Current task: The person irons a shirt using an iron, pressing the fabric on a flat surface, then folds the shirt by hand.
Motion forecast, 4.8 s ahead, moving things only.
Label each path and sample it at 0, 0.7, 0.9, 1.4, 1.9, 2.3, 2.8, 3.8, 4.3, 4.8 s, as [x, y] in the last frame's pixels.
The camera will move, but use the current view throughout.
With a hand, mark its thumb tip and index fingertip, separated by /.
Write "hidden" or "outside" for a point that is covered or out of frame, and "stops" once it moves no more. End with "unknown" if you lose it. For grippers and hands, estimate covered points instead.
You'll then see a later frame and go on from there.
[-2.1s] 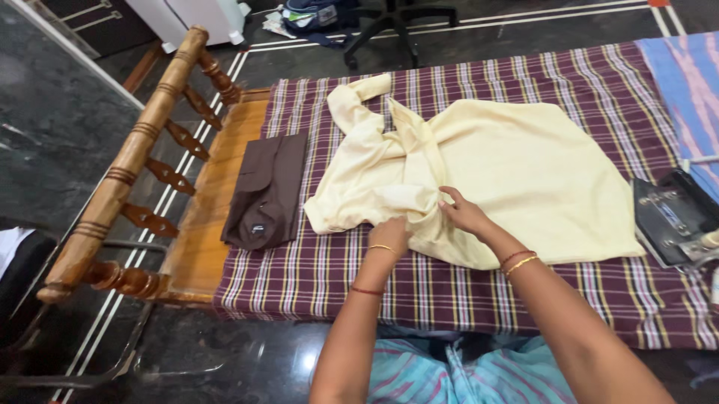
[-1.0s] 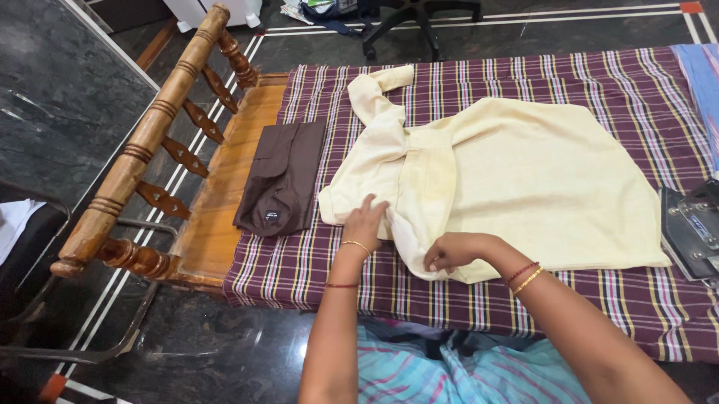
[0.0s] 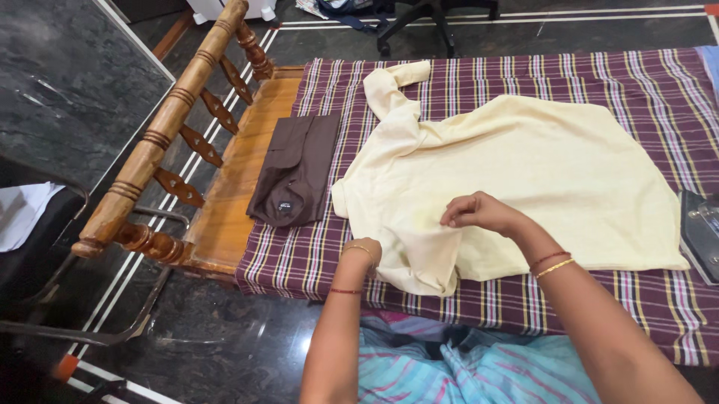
pale yellow shirt: [508, 189] [512, 186] [511, 187] [510, 192] [502, 200] [502, 205] [497, 206] [505, 203] [493, 208] [483, 209]
left hand: [370, 277]/[369, 263] [435, 253]/[419, 202] [439, 261]/[441, 208] [446, 272]/[451, 242] [471, 308]/[465, 278] [469, 292]/[465, 285] [467, 300]/[468, 299] [496, 257]/[485, 223] [478, 225]/[464, 202] [550, 256]/[541, 222]
right hand: [456, 221]/[445, 218] [458, 235]/[461, 206] [459, 244]/[463, 226] [456, 252]/[448, 247] [593, 267]/[587, 262] [624, 276]/[617, 272] [631, 276]/[625, 275] [580, 212]/[608, 195] [545, 209]/[558, 187] [589, 211]/[613, 195]

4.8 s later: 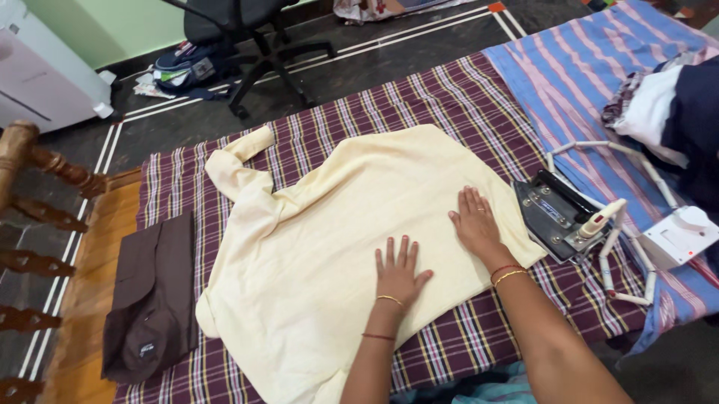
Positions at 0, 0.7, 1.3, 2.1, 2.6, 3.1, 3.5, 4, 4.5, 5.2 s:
pale yellow shirt: [362, 247] [360, 242] [352, 243] [362, 238] [366, 240] [358, 242] [375, 235] [368, 230] [367, 230] [370, 224]
black and steel electric iron: [557, 215] [555, 213] [591, 209] stops
left hand: [432, 271]/[415, 241] [506, 266]/[504, 243] [520, 263]/[521, 239] [390, 257]/[378, 237] [362, 259]/[328, 252] [413, 267]/[396, 246] [347, 271]/[340, 258] [294, 279]/[277, 273] [292, 235]/[277, 220] [298, 176]/[295, 157]
right hand: [451, 211]/[463, 189] [556, 189]/[562, 186] [543, 181]/[541, 170] [381, 250]/[368, 239] [439, 208]/[454, 184] [490, 215]/[511, 194] [359, 267]/[351, 241] [346, 242]/[343, 218] [331, 201]/[329, 181] [349, 131]/[335, 125]

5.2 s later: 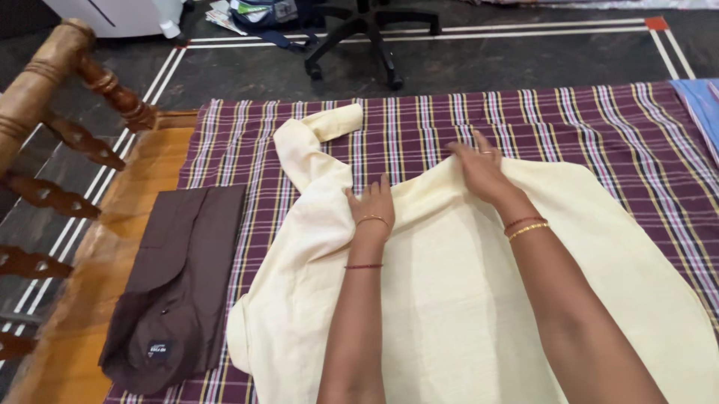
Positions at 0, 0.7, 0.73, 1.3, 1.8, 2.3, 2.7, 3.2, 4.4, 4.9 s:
pale yellow shirt: [461, 290] [460, 295] [461, 295] [460, 284] [463, 286] [464, 286] [468, 286] [467, 282] [450, 276] [449, 276]
left hand: [381, 195]/[383, 170] [379, 192]/[375, 188] [380, 191]/[375, 186] [383, 186]/[373, 172] [441, 233]/[430, 209] [447, 234]/[441, 208] [442, 233]/[433, 208] [422, 228]/[409, 209] [303, 213]/[291, 213] [300, 216]/[292, 212]
right hand: [467, 158]/[450, 145] [553, 160]/[551, 159] [554, 160]/[553, 158] [532, 158]/[551, 126] [495, 209]/[505, 179] [501, 235]/[516, 203] [471, 229]/[468, 201] [420, 218]/[410, 199] [321, 180]/[339, 156] [312, 181]/[327, 157]

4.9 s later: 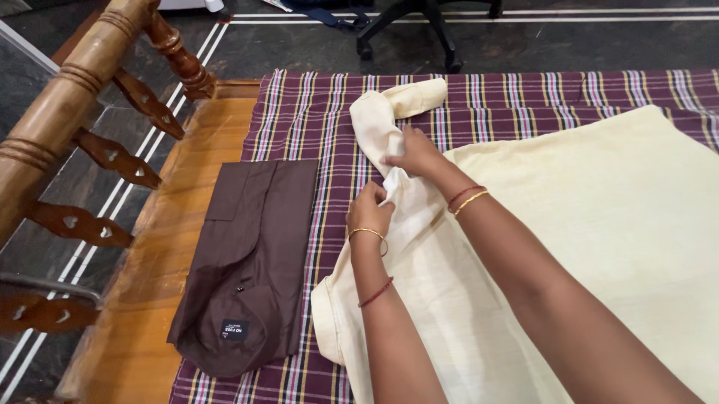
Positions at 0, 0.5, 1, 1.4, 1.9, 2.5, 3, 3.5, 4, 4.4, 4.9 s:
pale yellow shirt: [545, 272] [540, 277] [543, 284] [547, 281] [559, 276] [570, 282] [572, 284] [567, 284] [607, 367] stops
left hand: [378, 194]/[368, 190] [351, 201]/[348, 196] [403, 203]/[396, 191] [409, 200]/[397, 182] [414, 205]/[391, 185] [486, 200]/[466, 179] [605, 235]/[587, 202] [601, 234]/[582, 202] [657, 305]/[637, 262] outside outside
right hand: [386, 158]/[403, 134] [424, 130]/[429, 107] [426, 248]/[424, 236] [443, 195]/[449, 167] [485, 185]/[493, 158] [587, 179]/[602, 152] [628, 194]/[646, 167] [638, 263]/[657, 234] outside outside outside

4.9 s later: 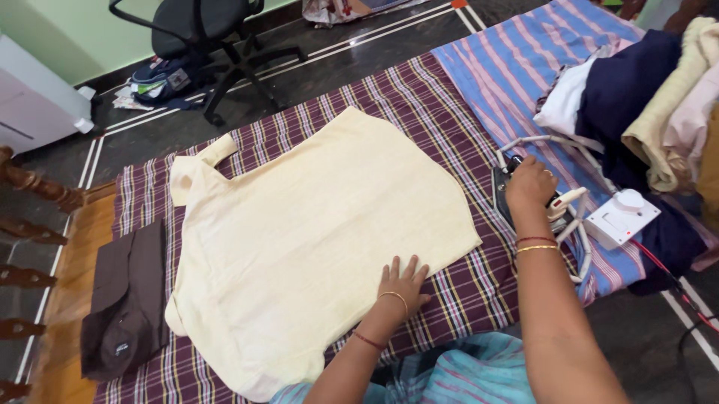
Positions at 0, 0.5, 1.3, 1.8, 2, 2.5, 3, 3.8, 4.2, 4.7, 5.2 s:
black and steel electric iron: [526, 200] [525, 191] [389, 236] [391, 236] [391, 236] [391, 236] [391, 236] [386, 228] [376, 232] [295, 266] [263, 278]
left hand: [429, 299]/[426, 264] [404, 302]/[396, 266] [390, 286]/[375, 287] [470, 266]/[462, 249] [523, 254]/[515, 229] [524, 243]/[521, 213] [480, 248]/[473, 230] [329, 301]/[318, 295] [295, 320]/[285, 314] [245, 330]/[230, 322] [229, 330]/[221, 327]
right hand: [522, 169]/[531, 163] [516, 166]/[527, 155] [369, 218]/[365, 218] [512, 165]/[517, 163] [571, 186]/[588, 180] [565, 205]/[591, 192] [498, 177]/[511, 157] [371, 225]/[379, 209] [360, 220]/[366, 211] [279, 255]/[284, 248] [246, 276]/[254, 262]

